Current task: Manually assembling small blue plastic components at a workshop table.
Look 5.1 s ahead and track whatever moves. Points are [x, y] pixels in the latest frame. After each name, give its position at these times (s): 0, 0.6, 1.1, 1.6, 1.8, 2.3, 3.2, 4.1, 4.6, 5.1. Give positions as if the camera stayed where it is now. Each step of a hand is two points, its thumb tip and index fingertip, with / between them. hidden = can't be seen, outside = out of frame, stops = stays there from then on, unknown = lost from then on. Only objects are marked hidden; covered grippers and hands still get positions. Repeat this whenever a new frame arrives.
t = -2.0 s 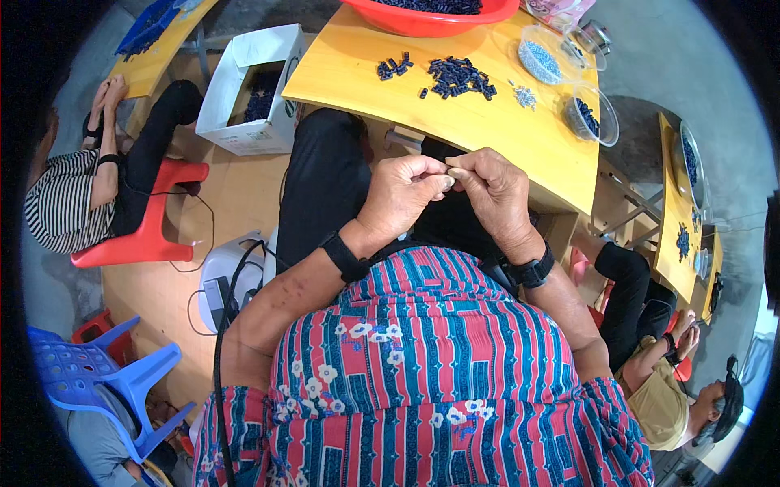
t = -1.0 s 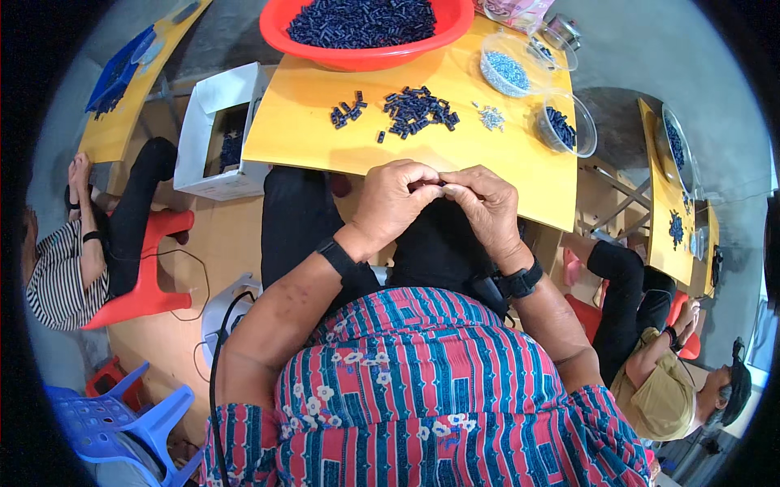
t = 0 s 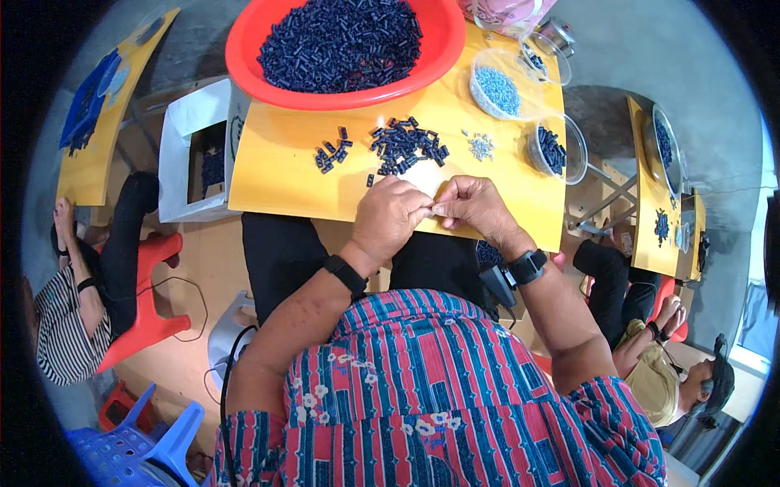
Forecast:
small dark blue plastic component: [431, 200] [434, 209] [436, 199] [438, 199] [435, 199] hidden hidden [431, 194] [436, 195] [567, 134]
right hand: [432, 208]/[440, 208] [442, 215]/[448, 204] [439, 201]/[439, 198] [438, 201]/[439, 198] [441, 197]/[441, 199] [440, 201]/[442, 203] [444, 212]/[448, 207] [435, 198]/[433, 194] [446, 186]/[442, 182] [568, 140]/[571, 129]

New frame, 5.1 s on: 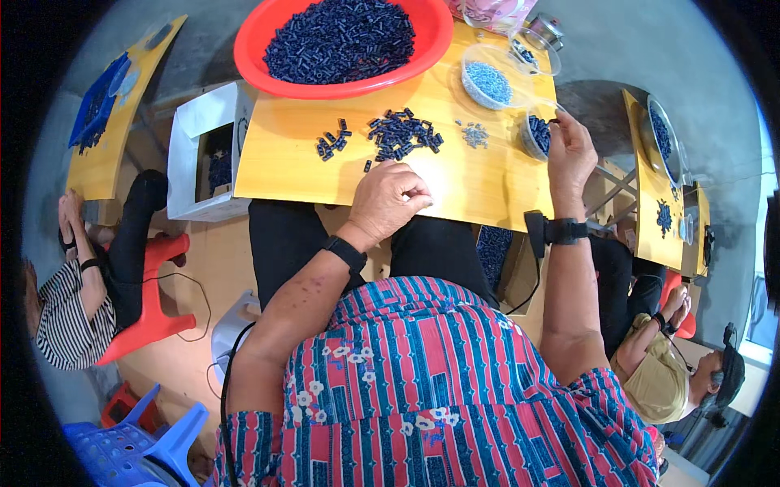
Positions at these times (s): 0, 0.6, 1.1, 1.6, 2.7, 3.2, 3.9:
small dark blue plastic component: hidden hidden hidden hidden [454, 149] [555, 139] hidden
right hand: [554, 127]/[557, 116] [447, 150]/[442, 142] [408, 168]/[397, 153] [412, 170]/[406, 159] [457, 157]/[457, 144] [556, 146]/[559, 138] [449, 151]/[440, 131]

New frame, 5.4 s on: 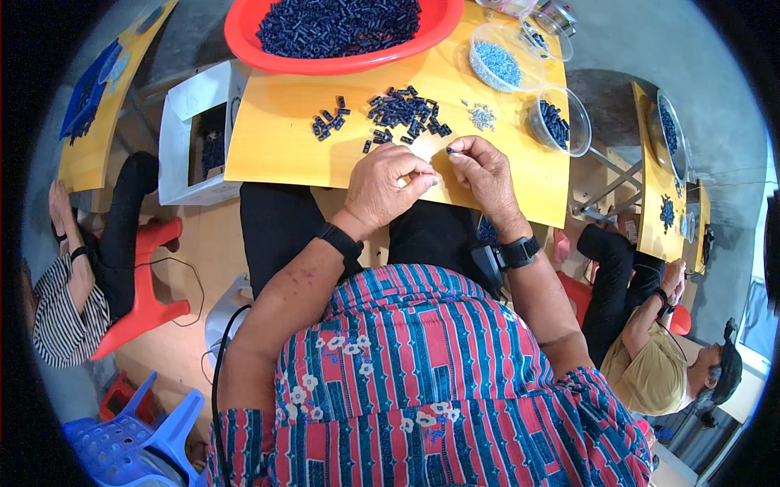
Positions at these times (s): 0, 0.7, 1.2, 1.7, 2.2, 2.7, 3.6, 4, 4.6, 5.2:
small dark blue plastic component: [451, 151] [430, 160] [429, 162] [427, 162] [428, 168] stops
right hand: [455, 153]/[453, 150] [439, 163]/[431, 162] [437, 166]/[428, 156] [435, 166]/[430, 161] [499, 135]/[497, 137] [497, 133]/[501, 132] [508, 136]/[506, 132] [507, 136]/[505, 133] [498, 138]/[497, 133] [497, 139]/[494, 133]

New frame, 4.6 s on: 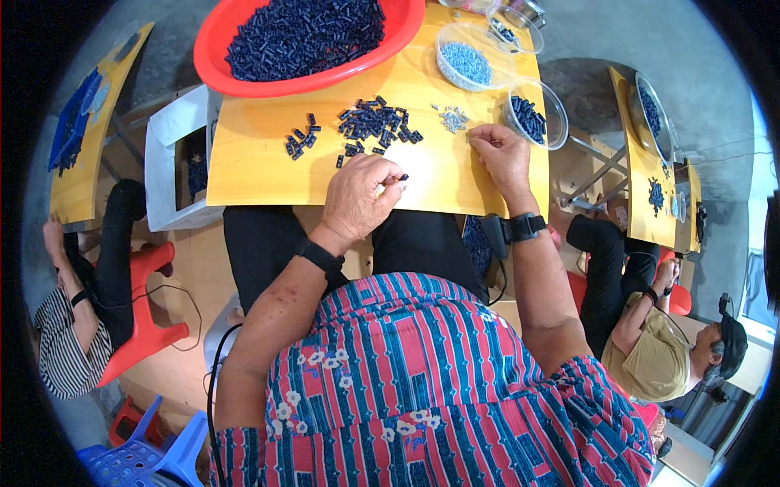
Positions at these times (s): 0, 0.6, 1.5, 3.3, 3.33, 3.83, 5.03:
right hand: [473, 139]/[473, 134] [473, 140]/[469, 134] [470, 148]/[470, 154] [418, 170]/[414, 163] [417, 171]/[414, 164] [420, 183]/[412, 174] [403, 141]/[406, 139]

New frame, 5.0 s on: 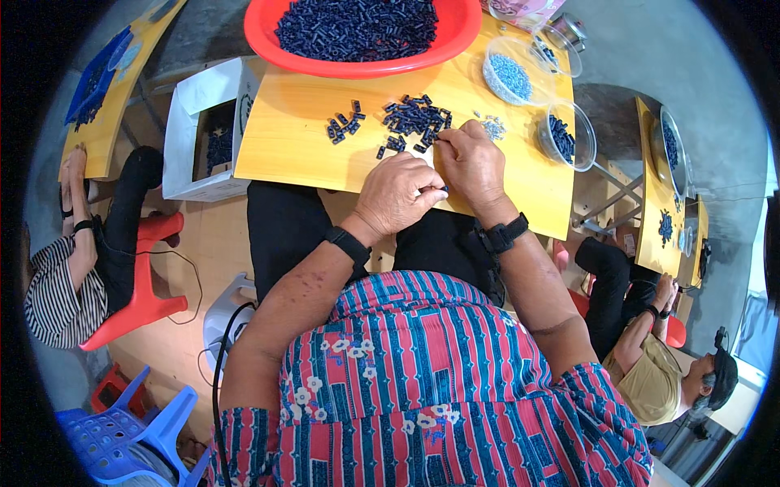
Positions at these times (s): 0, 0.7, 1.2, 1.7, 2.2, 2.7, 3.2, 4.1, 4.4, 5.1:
small dark blue plastic component: [444, 190] [445, 186] [442, 174] [445, 178] [445, 182] [446, 183] [445, 177] stops
thin dark insert pin: hidden [450, 156] [453, 178] [452, 179] [452, 182] hidden hidden hidden hidden hidden
left hand: [441, 195]/[431, 191] [441, 191]/[432, 186] [438, 179]/[433, 175] [439, 180]/[434, 176] [439, 185]/[437, 180] [439, 188]/[436, 181] [440, 184]/[435, 178] stops
right hand: [442, 142]/[444, 141] [455, 163]/[458, 159] [460, 181]/[459, 180] [459, 182]/[458, 186] [459, 184]/[457, 185] [458, 182]/[454, 182] [459, 176]/[456, 171] [528, 196]/[534, 178] [546, 206]/[548, 191] [468, 184]/[464, 172]

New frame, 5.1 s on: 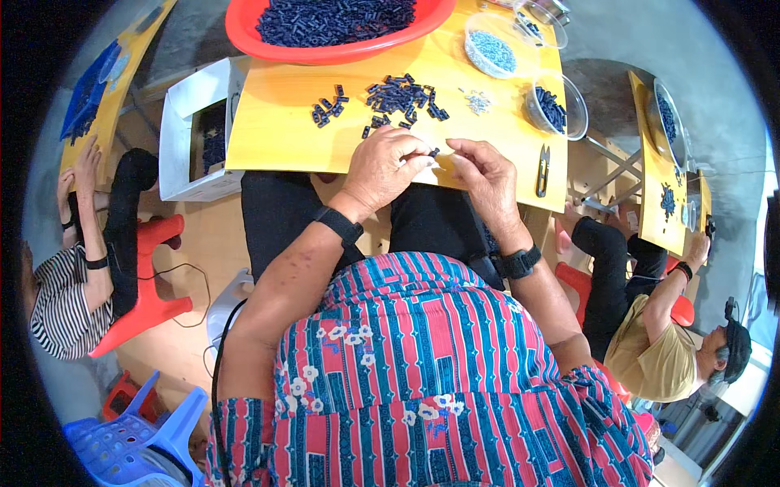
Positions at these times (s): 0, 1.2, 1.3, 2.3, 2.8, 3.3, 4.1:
right hand: [458, 160]/[453, 148] [440, 149]/[434, 148] [440, 149]/[434, 148] [439, 153]/[433, 151] [435, 161]/[434, 158] [434, 161]/[435, 161] [433, 166]/[444, 167]

